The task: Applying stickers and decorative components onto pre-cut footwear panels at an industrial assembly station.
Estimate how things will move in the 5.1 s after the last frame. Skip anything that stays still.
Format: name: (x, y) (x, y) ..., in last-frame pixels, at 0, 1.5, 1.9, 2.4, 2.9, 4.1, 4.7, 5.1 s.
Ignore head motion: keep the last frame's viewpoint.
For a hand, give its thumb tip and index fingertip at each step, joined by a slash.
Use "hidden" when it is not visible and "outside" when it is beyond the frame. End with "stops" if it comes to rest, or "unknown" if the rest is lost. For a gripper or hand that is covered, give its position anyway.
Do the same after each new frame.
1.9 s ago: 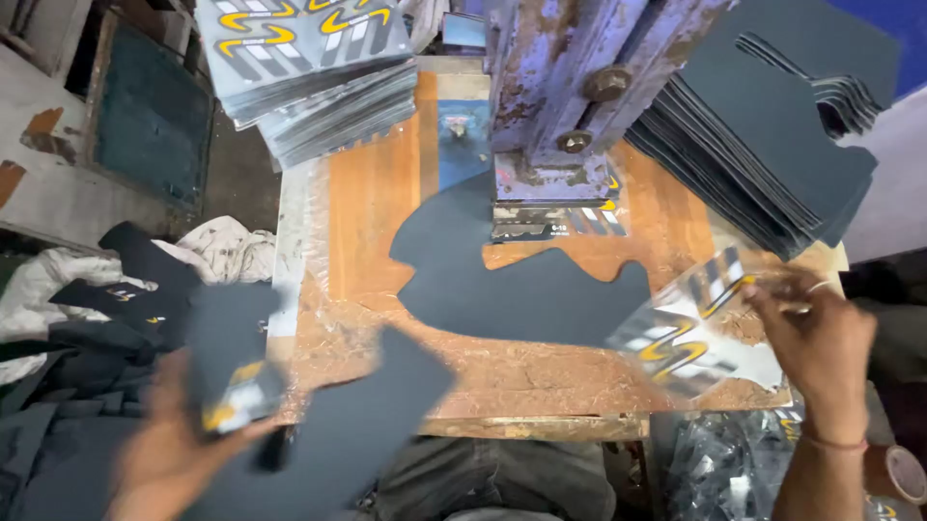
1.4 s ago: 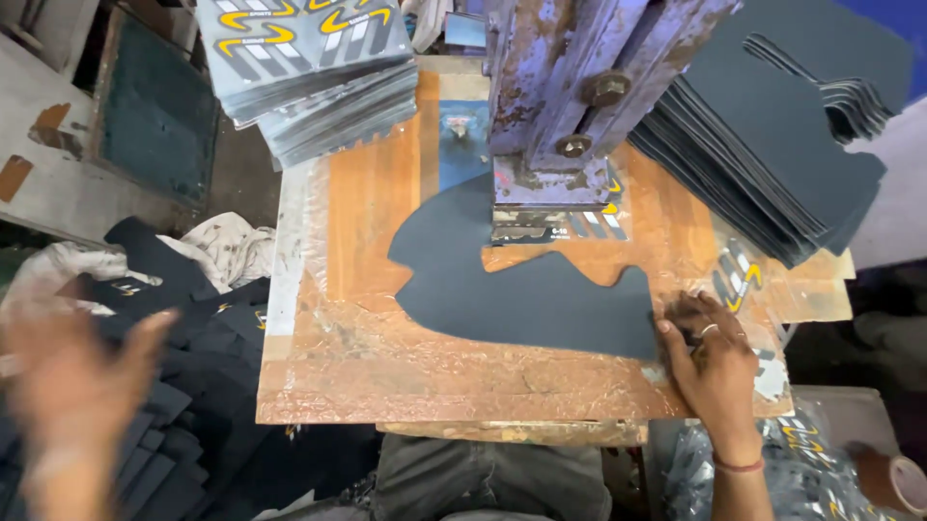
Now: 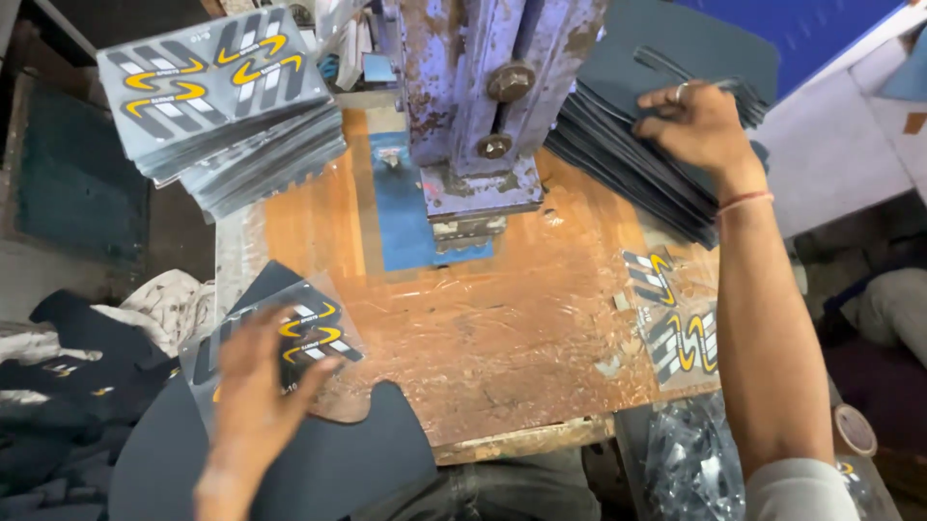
dark shoe upper panel: (297, 463) (183, 490) (183, 490) (183, 490) (183, 490) (183, 490) (259, 482) (347, 443)
dark shoe upper panel: (666, 51) (455, 307) (436, 321) (422, 324) stops
clear logo transfer sheet: (674, 318) (674, 318) (757, 343) (475, 280) (505, 229) (500, 219) stops
clear logo transfer sheet: (275, 347) (257, 354) (257, 354) (257, 354) (257, 354) (257, 354) (339, 361) (407, 334)
left hand: (332, 363)/(286, 307) (443, 264)/(402, 209) (446, 317)/(428, 267) (447, 313)/(429, 258) (453, 305)/(424, 247) (432, 298)/(408, 239) (300, 371)/(269, 313) (377, 268)/(378, 270)
right hand: (652, 126)/(649, 109) (549, 284)/(565, 249) (772, 365)/(783, 364) (529, 271)/(527, 250) (552, 213)/(553, 197) (559, 220)/(564, 190) (492, 348)/(515, 279) (458, 388)/(450, 385)

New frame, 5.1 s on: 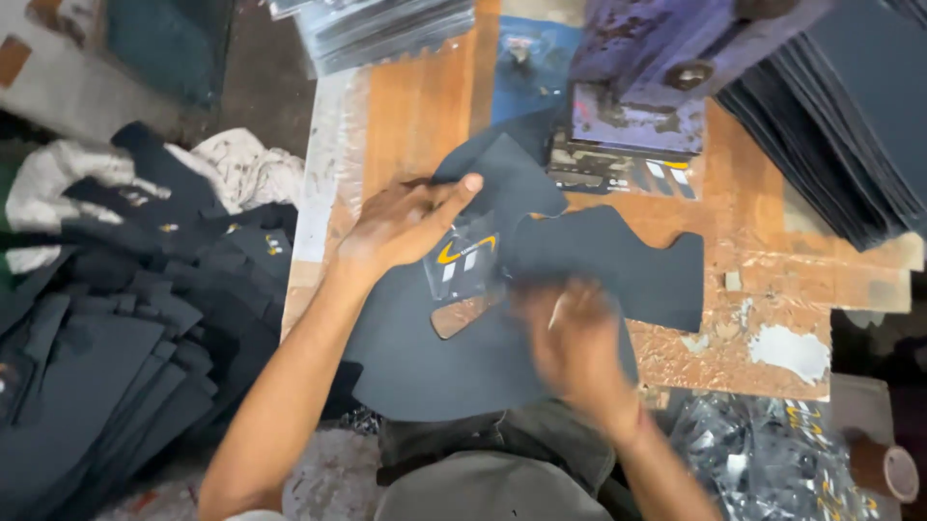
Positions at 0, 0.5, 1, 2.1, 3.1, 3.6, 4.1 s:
dark shoe upper panel: (427, 362) (158, 486) outside hidden hidden hidden hidden
dark shoe upper panel: (594, 253) (594, 253) (594, 253) (383, 341) (336, 330) stops
dark shoe upper panel: hidden hidden hidden (882, 21) (541, 271) (535, 258) (544, 246)
clear logo transfer sheet: (630, 174) (630, 174) (630, 174) (378, 222) (361, 216) stops
clear logo transfer sheet: (485, 268) (678, 281) (690, 262) hidden hidden hidden hidden
left hand: (478, 191)/(470, 194) (119, 392)/(60, 346) (372, 186)/(322, 130) (321, 245)/(284, 230) (536, 226)/(497, 139) (526, 193)/(488, 109) (372, 10)/outside
right hand: (527, 335)/(520, 330) (733, 307)/(734, 299) (710, 248)/(708, 241) (820, 78)/(836, 66) (616, 242)/(645, 184) (630, 221)/(655, 187) (669, 319)/(677, 290)

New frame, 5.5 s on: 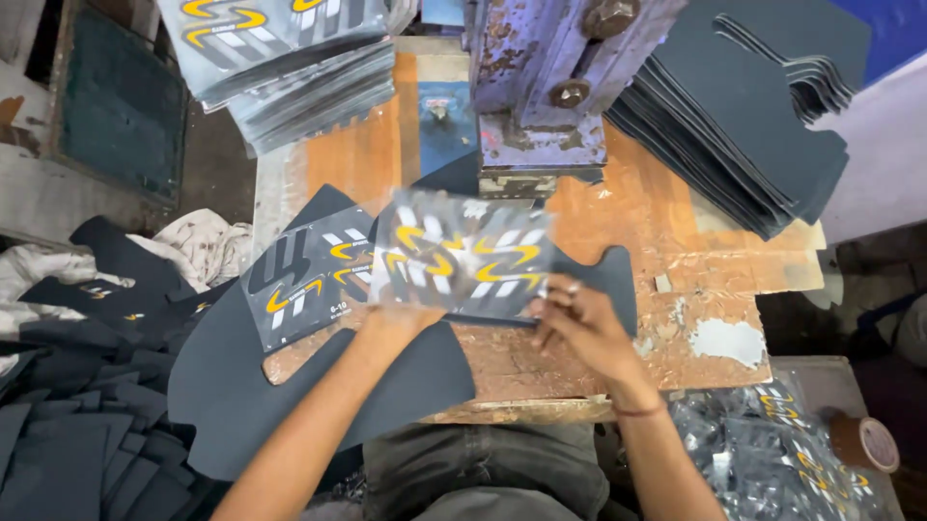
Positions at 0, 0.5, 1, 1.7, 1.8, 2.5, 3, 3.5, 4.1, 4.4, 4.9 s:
dark shoe upper panel: (253, 412) (253, 412) (253, 412) (253, 412) (253, 412) (389, 401) (388, 394) (22, 485) hidden hidden hidden
dark shoe upper panel: (461, 239) (461, 239) (461, 239) (461, 239) (461, 239) (461, 239) (461, 239) (461, 239) (470, 279) (482, 278) (326, 403)
clear logo transfer sheet: (311, 278) (311, 278) (311, 278) (311, 278) (311, 278) (457, 292) (475, 503) (631, 293) (784, 421) hidden hidden
clear logo transfer sheet: (463, 258) (463, 171) (458, 169) (465, 176) (451, 170) (451, 170) (451, 170) (451, 170) (461, 181) (465, 169) (272, 292)
left hand: (473, 269)/(471, 220) (485, 266)/(461, 214) (486, 264)/(456, 203) (480, 268)/(456, 207) (435, 253)/(406, 197) (414, 279)/(410, 243) (408, 269)/(401, 231) (1, 388)/outside (432, 219)/(388, 173) (465, 197)/(425, 128) (268, 333)/(205, 281)
right hand: (552, 306)/(543, 281) (545, 209)/(552, 198) (542, 213)/(551, 197) (547, 220)/(554, 201) (556, 247)/(564, 232) (491, 291)/(520, 227) (540, 475)/(532, 457) (619, 299)/(618, 291) (819, 417)/(821, 415) (848, 326)/(881, 308) (739, 112)/(750, 106)

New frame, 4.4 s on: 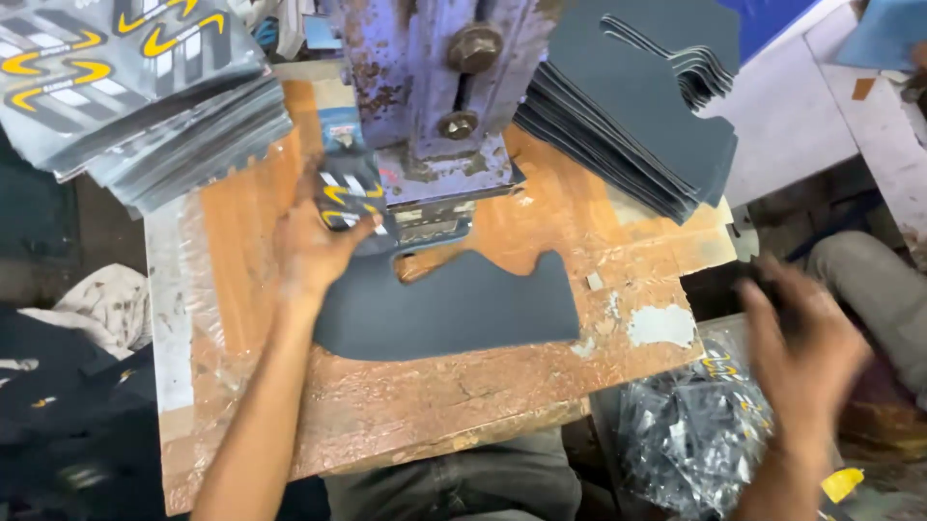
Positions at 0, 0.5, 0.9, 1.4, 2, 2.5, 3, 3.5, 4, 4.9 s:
dark shoe upper panel: (398, 311) (260, 471) stops
dark shoe upper panel: hidden (628, 51) (527, 269) (439, 347) (408, 309) (331, 321) stops
clear logo transfer sheet: (362, 200) (174, 365) (157, 382) stops
clear logo transfer sheet: hidden hidden hidden hidden hidden (162, 64) (136, 40) (133, 44) (503, 349) (374, 199)
left hand: (375, 224)/(319, 158) (181, 408)/(94, 365) (307, 335)/(285, 276) (422, 302)/(366, 228) (403, 243)/(345, 183) (165, 162)/(178, 145) unknown
right hand: (751, 291)/(775, 269) (624, 103)/(633, 96) (592, 384)/(566, 368) (496, 291)/(502, 232) (498, 244)/(512, 206) (563, 336)/(560, 309) (560, 352)/(555, 326) (564, 364)/(560, 340) (590, 352)/(579, 331) (463, 219)/(470, 209)

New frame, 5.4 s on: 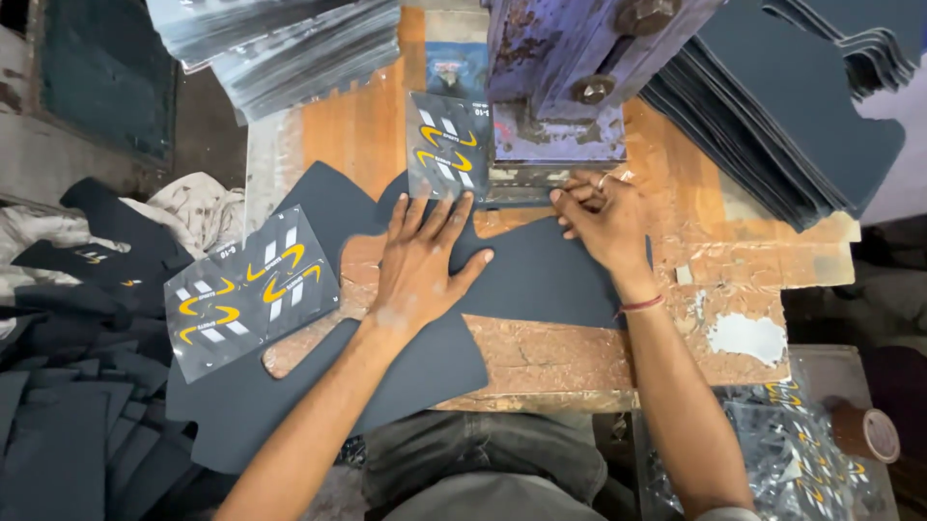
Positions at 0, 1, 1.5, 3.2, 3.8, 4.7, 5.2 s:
dark shoe upper panel: (253, 405) (281, 414) (421, 394) outside hidden hidden hidden
dark shoe upper panel: (500, 278) (500, 278) (500, 278) (500, 278) (485, 277) (256, 394) (256, 394)
dark shoe upper panel: hidden hidden hidden hidden (855, 30) (490, 309) (524, 254)
clear logo transfer sheet: (251, 292) (253, 290) (401, 300) (668, 251) (739, 313) stops
clear logo transfer sheet: (463, 149) (439, 140) (439, 140) (439, 140) (463, 135) (250, 283) (250, 283)
left hand: (487, 254)/(464, 195) (282, 246)/(226, 190) (423, 268)/(401, 245) (363, 214)/(310, 164) (471, 185)/(412, 100) (461, 278)/(446, 217) (475, 203)/(442, 116)
right hand: (556, 197)/(565, 179) (579, 281)/(581, 267) (528, 300)/(531, 276) (664, 255)/(667, 248) (750, 110)/(802, 66) (524, 429)/(516, 409) (553, 204)/(580, 157)

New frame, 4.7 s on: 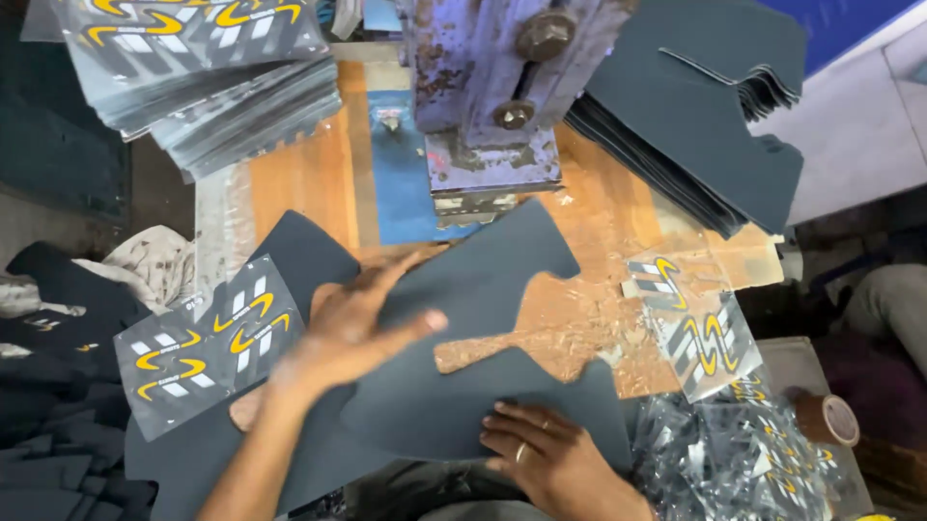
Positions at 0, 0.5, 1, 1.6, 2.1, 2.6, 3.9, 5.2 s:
dark shoe upper panel: (210, 456) (210, 456) (210, 456) (210, 456) (210, 456) (210, 456) (268, 440) (398, 370)
dark shoe upper panel: (442, 347) (471, 292) (484, 284) (397, 297) stops
clear logo transfer sheet: (692, 321) (692, 321) (695, 315) (467, 280) (510, 208) (502, 210) (511, 208) (511, 208)
clear logo transfer sheet: (210, 344) (210, 344) (210, 344) (210, 344) (210, 344) (210, 344) (235, 325) (485, 413)
left hand: (429, 312)/(412, 253) (440, 236)/(402, 156) (444, 242)/(412, 191) (435, 295)/(440, 235) (452, 285)/(437, 235) (459, 281)/(435, 219) (237, 307)/(181, 262) (446, 383)/(435, 345)
right hand: (504, 458)/(495, 438) (514, 233)/(536, 186) (612, 305)/(640, 284) (518, 309)/(508, 295) (553, 198)/(558, 187) (558, 200)/(566, 195) (595, 305)/(596, 307) (552, 392)/(545, 376)

